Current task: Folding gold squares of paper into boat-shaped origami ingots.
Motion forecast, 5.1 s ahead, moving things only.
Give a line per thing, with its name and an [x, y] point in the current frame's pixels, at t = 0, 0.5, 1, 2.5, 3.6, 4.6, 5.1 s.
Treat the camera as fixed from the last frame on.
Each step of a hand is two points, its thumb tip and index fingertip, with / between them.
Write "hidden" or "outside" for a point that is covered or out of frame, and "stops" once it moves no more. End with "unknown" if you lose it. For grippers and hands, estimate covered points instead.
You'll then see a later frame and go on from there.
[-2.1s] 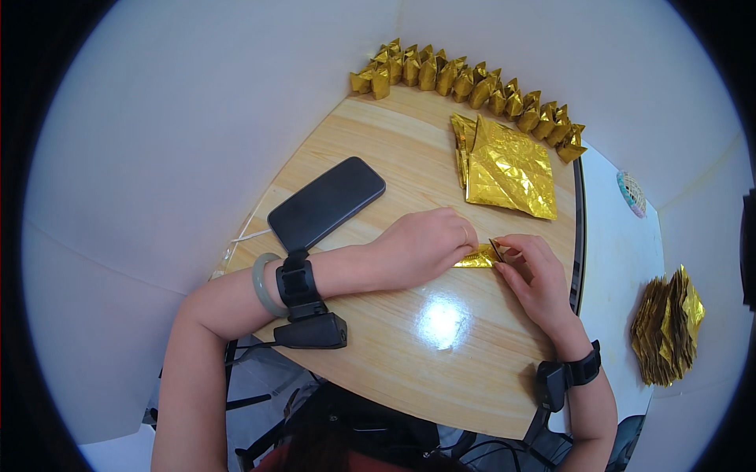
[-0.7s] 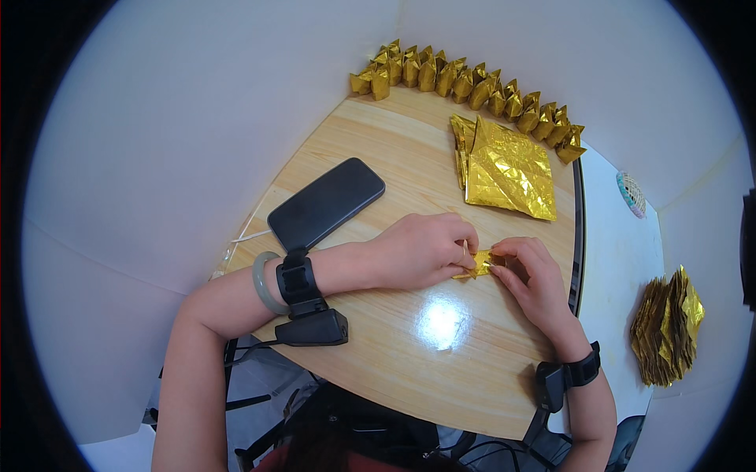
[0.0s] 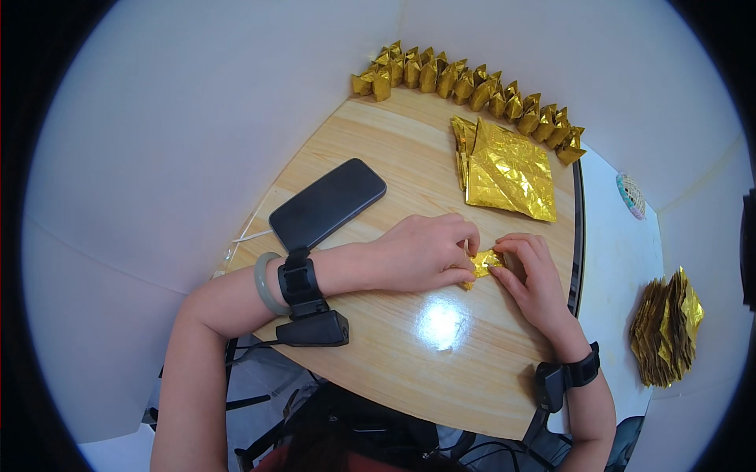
gold paper origami ingot: [482, 264] [475, 281] [468, 284] [486, 261] [465, 268] [468, 264] [469, 262]
left hand: [466, 282]/[466, 272] [467, 280]/[469, 269] [473, 287]/[479, 272] [464, 254]/[467, 245] [458, 258]/[465, 252] [461, 269]/[463, 253] [462, 271]/[465, 253]
right hand: [496, 271]/[502, 250] [494, 275]/[496, 247] [488, 282]/[491, 250] [522, 274]/[507, 239] [487, 280]/[485, 264] [490, 278]/[487, 259] [486, 275]/[488, 258]

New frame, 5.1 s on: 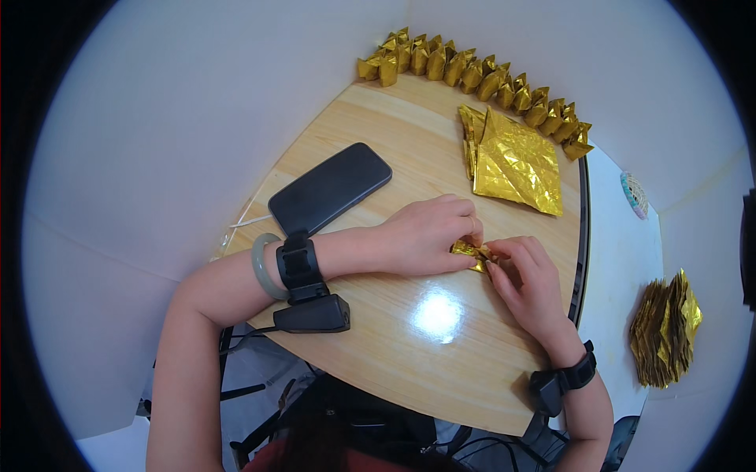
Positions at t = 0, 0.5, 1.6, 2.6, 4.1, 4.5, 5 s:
gold paper origami ingot: [474, 254] [476, 256] [486, 253] [487, 255] [496, 250] [499, 246] [505, 251]
left hand: [467, 262]/[470, 244] [466, 259]/[468, 243] [481, 261]/[493, 244] [486, 246]/[483, 245] [489, 245]/[490, 241] [488, 235]/[494, 233] [491, 235]/[496, 235]
right hand: [491, 268]/[494, 250] [500, 270]/[495, 261] [489, 267]/[508, 242] [495, 264]/[493, 273] [509, 257]/[500, 268] [523, 247]/[503, 233] [520, 243]/[496, 236]

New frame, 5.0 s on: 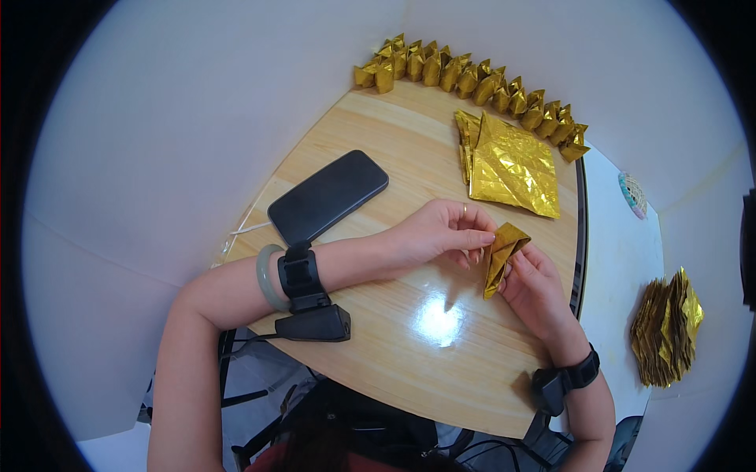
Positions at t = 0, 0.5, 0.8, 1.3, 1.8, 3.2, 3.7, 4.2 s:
gold paper origami ingot: [502, 254] [509, 248] [512, 248] [508, 274] [491, 271] [427, 67] [389, 55] [361, 74]
left hand: [488, 238]/[493, 238] [483, 221]/[488, 210] [484, 229]/[488, 214] [482, 275]/[507, 257] [476, 271]/[486, 251] [413, 66]/[411, 66] [390, 81]/[388, 82] [389, 81]/[390, 79]
right hand: [516, 246]/[493, 239] [529, 239]/[511, 241] [532, 235]/[512, 238] [508, 244]/[493, 242] [535, 263]/[521, 253] [517, 261]/[507, 252] [496, 272]/[488, 261] [486, 278]/[480, 268]

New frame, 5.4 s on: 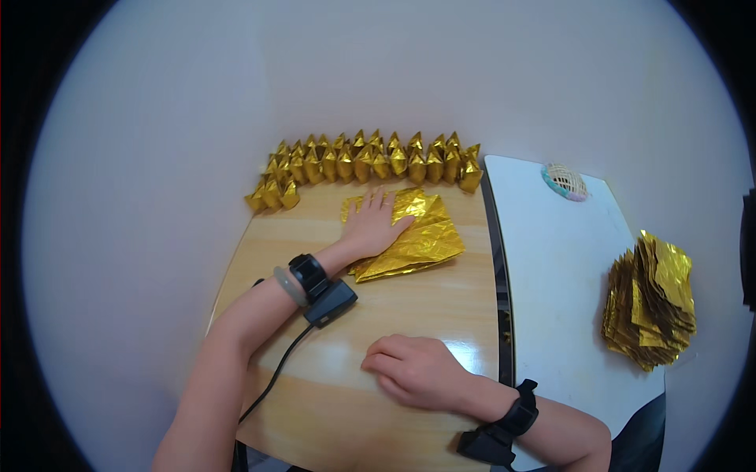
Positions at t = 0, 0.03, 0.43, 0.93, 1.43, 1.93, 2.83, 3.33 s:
gold foil paper sheet: [404, 236] [407, 236] [409, 242] [403, 271] [402, 291] [402, 307] [397, 294] [395, 310]
left hand: [416, 221]/[393, 193] [416, 221]/[393, 193] [411, 224]/[390, 195] [411, 254]/[387, 220] [417, 269]/[391, 230] [413, 284]/[400, 244] [397, 301]/[379, 253] [392, 322]/[374, 271]
right hand: [384, 374]/[372, 367] [384, 374]/[373, 367] [379, 369]/[372, 361] [381, 373]/[370, 364] [392, 371]/[383, 369] [397, 347]/[402, 305] [407, 348]/[410, 298] [424, 325]/[437, 277]

